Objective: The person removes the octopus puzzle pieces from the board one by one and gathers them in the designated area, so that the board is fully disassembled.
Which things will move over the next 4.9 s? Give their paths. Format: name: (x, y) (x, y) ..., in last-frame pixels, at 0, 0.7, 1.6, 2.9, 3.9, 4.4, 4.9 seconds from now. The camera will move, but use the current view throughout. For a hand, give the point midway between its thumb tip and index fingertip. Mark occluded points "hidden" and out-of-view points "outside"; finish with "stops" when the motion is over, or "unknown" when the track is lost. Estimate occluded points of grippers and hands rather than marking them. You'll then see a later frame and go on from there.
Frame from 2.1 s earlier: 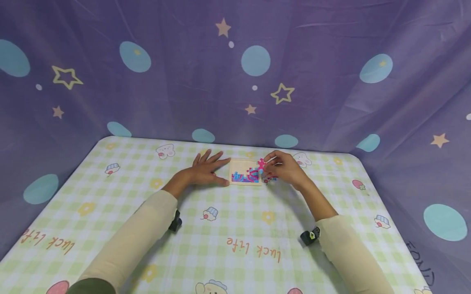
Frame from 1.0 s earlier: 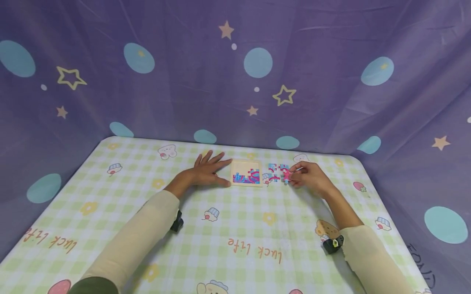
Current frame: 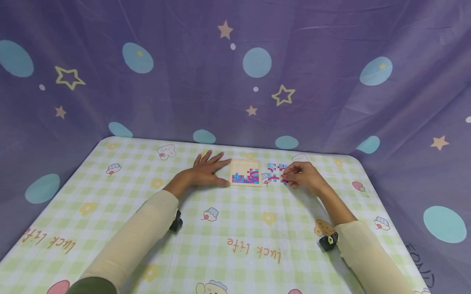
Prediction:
pink and blue edge puzzle piece: (254, 172) (254, 172) (254, 172) (257, 168) (277, 172) (295, 176) (297, 178)
right hand: (278, 176) (256, 174) (251, 174) (254, 167) (277, 172) (291, 176) (295, 178)

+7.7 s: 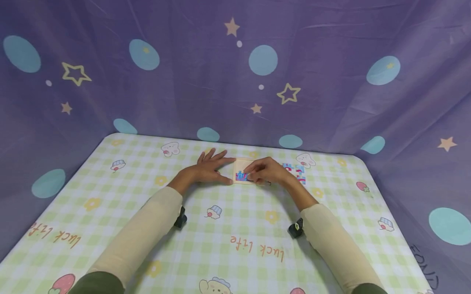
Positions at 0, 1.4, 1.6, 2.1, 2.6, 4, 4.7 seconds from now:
blue and purple corner puzzle piece: (240, 176) (241, 175) (241, 175) (250, 174) (268, 177) (276, 188) (276, 189)
right hand: (242, 175) (240, 175) (239, 175) (248, 173) (266, 175) (268, 183) (252, 177)

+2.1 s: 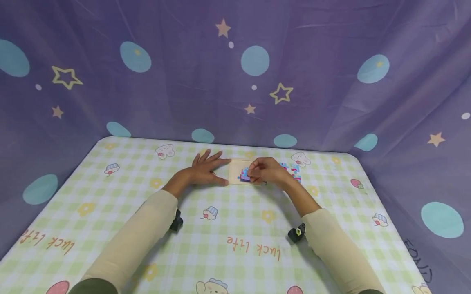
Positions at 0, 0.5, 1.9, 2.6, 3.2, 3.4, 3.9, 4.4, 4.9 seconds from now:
blue and purple corner puzzle piece: (245, 175) (263, 177) (271, 187) stops
right hand: (243, 173) (261, 175) (264, 182) (247, 177) (244, 179) (243, 180) (244, 179) (244, 176) (246, 175)

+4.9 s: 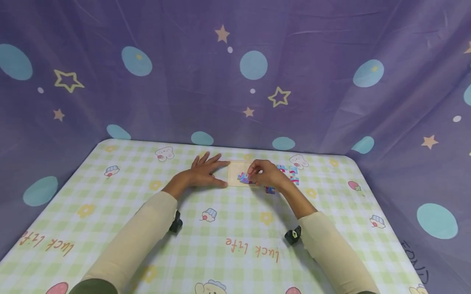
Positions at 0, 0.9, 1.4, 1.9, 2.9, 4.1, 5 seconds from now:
purple and pink edge puzzle piece: (244, 178) (262, 180) (278, 187) (282, 190) stops
purple, pink and blue corner puzzle piece: (252, 180) (252, 180) (252, 180) (252, 180) (252, 180) (253, 179) (272, 181)
right hand: (244, 177) (262, 178) (277, 186) (282, 191) (260, 181) (247, 178) (268, 175)

